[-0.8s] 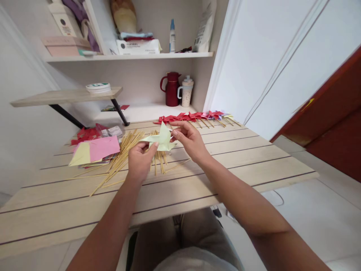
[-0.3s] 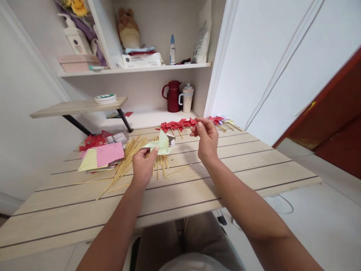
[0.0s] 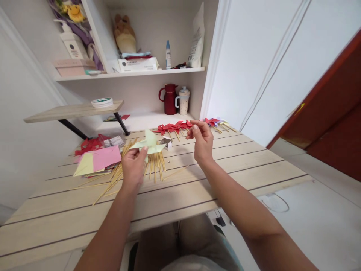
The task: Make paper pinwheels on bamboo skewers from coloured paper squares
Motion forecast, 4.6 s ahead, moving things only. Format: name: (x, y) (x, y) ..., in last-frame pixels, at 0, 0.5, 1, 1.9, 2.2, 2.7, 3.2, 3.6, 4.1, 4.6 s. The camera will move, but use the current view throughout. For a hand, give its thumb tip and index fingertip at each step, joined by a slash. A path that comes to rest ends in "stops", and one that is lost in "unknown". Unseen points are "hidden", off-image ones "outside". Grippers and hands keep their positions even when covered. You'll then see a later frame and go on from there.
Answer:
light green paper pinwheel: (149, 144) (140, 133) (161, 149) (164, 154) (163, 154) (165, 155) (160, 154) (161, 156) stops
left hand: (148, 146)/(146, 146) (143, 132)/(141, 136) (159, 153)/(158, 153) (164, 156)/(162, 158) (164, 157)/(161, 159) (166, 157)/(163, 160) (161, 157)/(159, 159) (162, 158)/(160, 160) (162, 159)/(160, 162) (163, 159)/(162, 158)
right hand: (195, 125)/(192, 124) (183, 131)/(180, 130) (171, 146)/(172, 140) (166, 156)/(170, 153) (165, 156)/(170, 155) (165, 156)/(173, 156) (168, 152)/(166, 148) (167, 154)/(167, 156) (166, 156)/(168, 158) (166, 158)/(169, 161)

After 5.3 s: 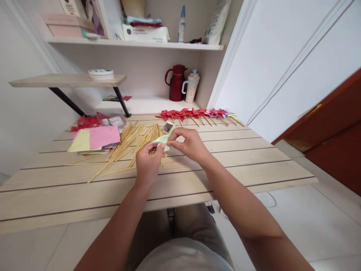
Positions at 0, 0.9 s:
light green paper pinwheel: (165, 140) (155, 137)
left hand: (164, 144)/(163, 146) (157, 141)/(154, 139)
right hand: (168, 143)/(172, 145) (171, 134)/(176, 115)

